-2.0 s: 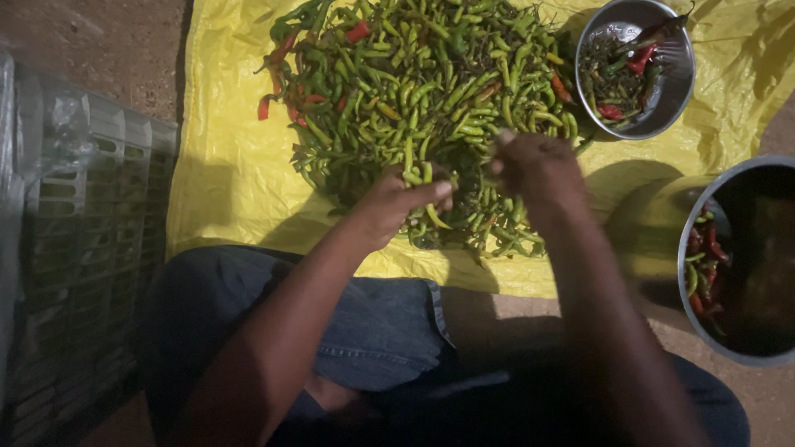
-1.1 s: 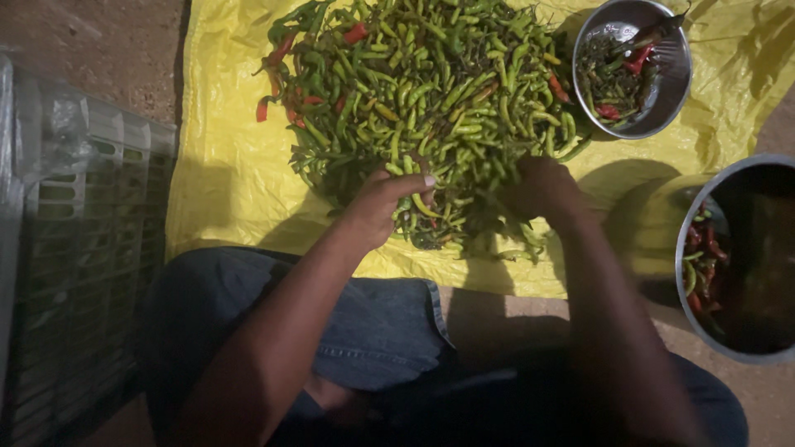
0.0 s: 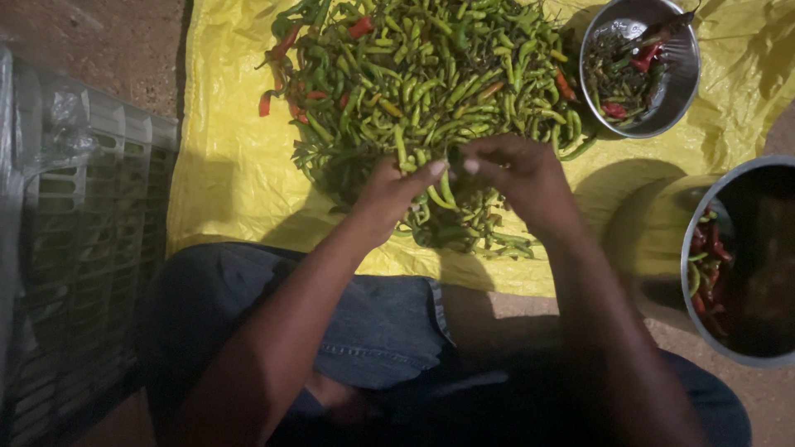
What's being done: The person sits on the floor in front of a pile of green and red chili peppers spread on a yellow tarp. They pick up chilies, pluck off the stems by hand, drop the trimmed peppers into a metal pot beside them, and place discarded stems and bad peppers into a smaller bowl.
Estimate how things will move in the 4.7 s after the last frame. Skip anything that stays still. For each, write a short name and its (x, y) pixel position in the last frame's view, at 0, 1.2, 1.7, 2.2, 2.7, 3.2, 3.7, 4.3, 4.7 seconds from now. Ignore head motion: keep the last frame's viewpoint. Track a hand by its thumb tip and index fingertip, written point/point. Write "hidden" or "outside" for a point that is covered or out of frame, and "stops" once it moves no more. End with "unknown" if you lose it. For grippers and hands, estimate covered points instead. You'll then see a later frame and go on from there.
bunch of green chilies: (415, 169) (415, 177) (421, 178) (423, 182) (423, 185) (418, 187) (418, 179) (417, 180) (409, 172)
curved green chili: hidden (462, 191) (461, 187) (454, 204) (455, 193) (451, 201) (447, 184) (447, 178) hidden
left hand: (442, 168)/(447, 166) (440, 171)/(434, 192) (453, 188)/(448, 174) (453, 194)/(455, 175) (453, 204)/(456, 190) (442, 214)/(444, 186) (446, 187)/(446, 167) (445, 191)/(442, 176) (424, 165)/(425, 174)
right hand: (466, 170)/(460, 163) (484, 191)/(495, 186) (476, 180)/(477, 173) (467, 173)/(462, 168) (473, 177)/(479, 180) (468, 190)/(466, 194) (463, 173)/(467, 172) (516, 132)/(528, 133) (465, 172)/(483, 172)

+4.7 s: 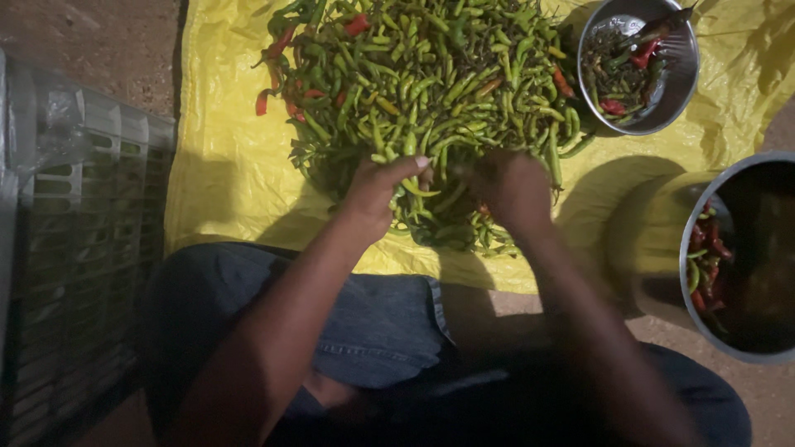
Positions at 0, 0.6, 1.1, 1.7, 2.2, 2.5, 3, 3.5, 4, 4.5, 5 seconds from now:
bunch of green chilies: (407, 170) (406, 167) (414, 170) (402, 159) (410, 167) (417, 175) (418, 178) (423, 188) (426, 187) (421, 187) (405, 175)
long light green chili: hidden (465, 193) (472, 134) (430, 144) (439, 154) (447, 160) (449, 164) hidden hidden hidden hidden
left hand: (422, 163)/(423, 172) (421, 164)/(424, 158) (436, 179)/(436, 166) (427, 163)/(424, 140) (442, 180)/(429, 149) (449, 193)/(439, 157) (442, 193)/(433, 164) (445, 213)/(441, 181) (443, 214)/(441, 189) (437, 209)/(438, 181) (409, 164)/(417, 141)
right hand: (463, 170)/(481, 170) (477, 166)/(474, 159) (505, 135)/(507, 134) (439, 180)/(447, 176) (454, 177)/(450, 172) (461, 177)/(459, 174) (478, 155)/(489, 160) (474, 167)/(477, 163) (457, 180)/(458, 169) (463, 170)/(467, 169) (464, 168)/(456, 138)

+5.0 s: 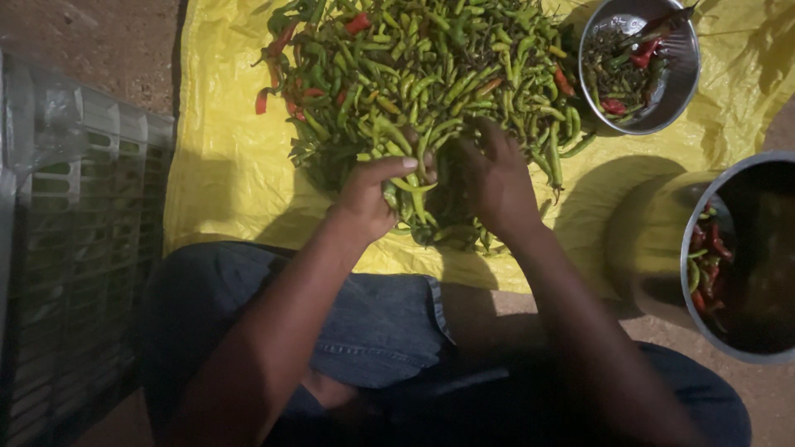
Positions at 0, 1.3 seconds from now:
right hand: (464, 167)/(456, 137) (453, 170)/(450, 167)

